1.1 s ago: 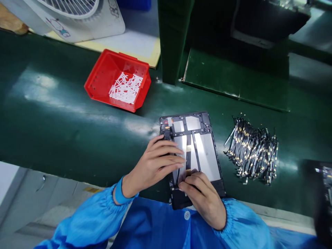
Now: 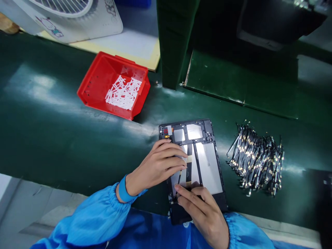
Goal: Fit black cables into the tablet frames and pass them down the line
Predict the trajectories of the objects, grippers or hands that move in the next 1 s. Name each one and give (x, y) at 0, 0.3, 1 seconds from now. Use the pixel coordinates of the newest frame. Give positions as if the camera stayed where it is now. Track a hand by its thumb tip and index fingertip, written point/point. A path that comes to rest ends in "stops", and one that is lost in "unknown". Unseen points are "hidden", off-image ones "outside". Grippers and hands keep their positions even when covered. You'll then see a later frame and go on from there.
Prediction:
thin black cable: (181, 174) (181, 171) (183, 167)
left hand: (182, 166)/(186, 166) (182, 166)/(185, 148) (176, 167)/(186, 152)
right hand: (185, 202)/(177, 197) (185, 203)/(177, 198) outside/(181, 191)

